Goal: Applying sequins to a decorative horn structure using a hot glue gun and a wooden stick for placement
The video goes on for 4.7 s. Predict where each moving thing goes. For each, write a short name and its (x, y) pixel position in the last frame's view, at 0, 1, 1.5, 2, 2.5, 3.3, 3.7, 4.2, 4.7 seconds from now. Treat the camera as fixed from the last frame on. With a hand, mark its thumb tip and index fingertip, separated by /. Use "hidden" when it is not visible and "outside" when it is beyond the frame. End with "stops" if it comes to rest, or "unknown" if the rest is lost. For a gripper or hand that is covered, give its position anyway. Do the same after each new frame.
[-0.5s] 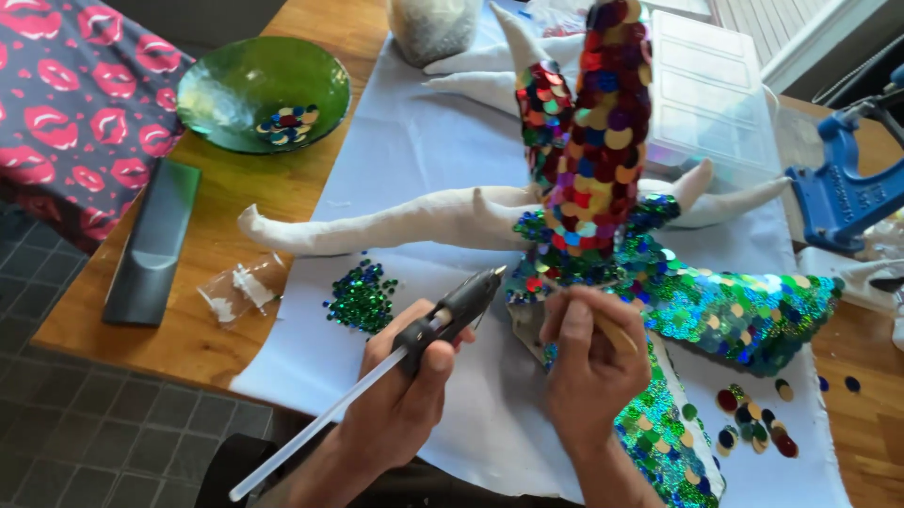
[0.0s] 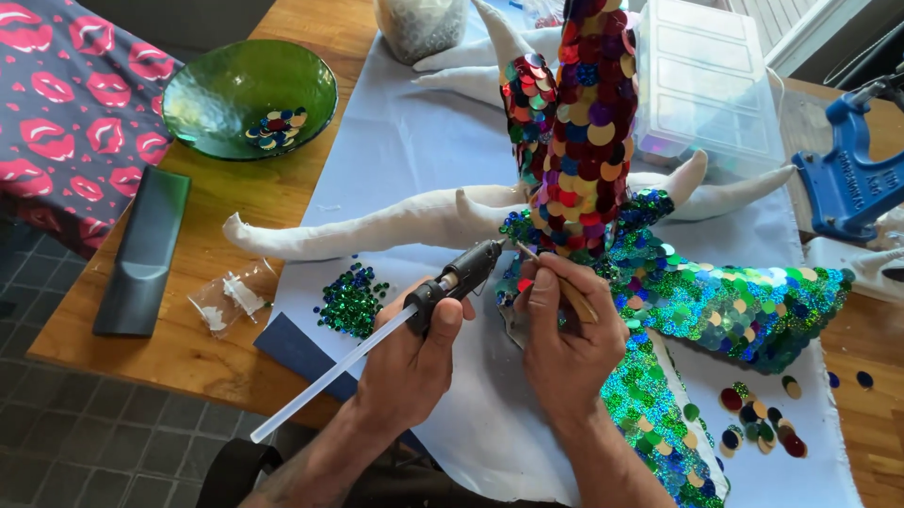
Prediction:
black hot glue gun: (452, 282) (447, 281) (428, 294) (313, 355) (272, 369) (280, 369) (330, 350) (442, 267) (448, 258)
wooden placement stick: (565, 288) (552, 285) (543, 284) (481, 330) (407, 317) (413, 315) (498, 336) (580, 268) (565, 258)
small blue sequin: hidden hidden hidden hidden hidden hidden (436, 306) (508, 225) (506, 217)
left hand: (450, 303)/(468, 320) (447, 301)/(464, 317) (427, 315)/(450, 329) (291, 400)/(354, 374) (247, 408)/(318, 387) (255, 402)/(323, 386) (304, 393)/(370, 369) (438, 290)/(460, 307) (440, 266)/(462, 298)
right hand: (543, 276)/(544, 262) (532, 273)/(535, 256) (521, 271)/(528, 253) (455, 327)/(448, 323) (379, 322)/(375, 316) (389, 317)/(385, 312) (477, 324)/(472, 315) (557, 256)/(550, 242) (542, 244)/(539, 226)

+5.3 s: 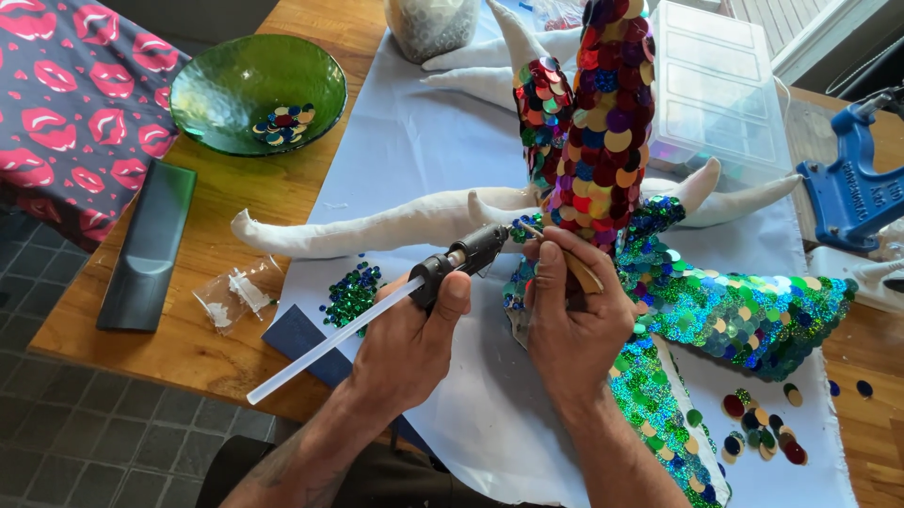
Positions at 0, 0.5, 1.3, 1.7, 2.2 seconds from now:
black hot glue gun: (459, 260) (449, 267) (302, 348) (291, 361) (298, 360)
wooden placement stick: (572, 261) (566, 267) (447, 333) (420, 320) (431, 325)
left hand: (454, 269)/(465, 308) (441, 292)/(462, 310) (284, 381)/(340, 374) (275, 389)/(330, 385) (283, 387)/(340, 384)
right hand: (554, 248)/(551, 231) (542, 254)/(542, 236) (428, 336)/(422, 327) (399, 325)/(392, 315) (411, 328)/(402, 316)

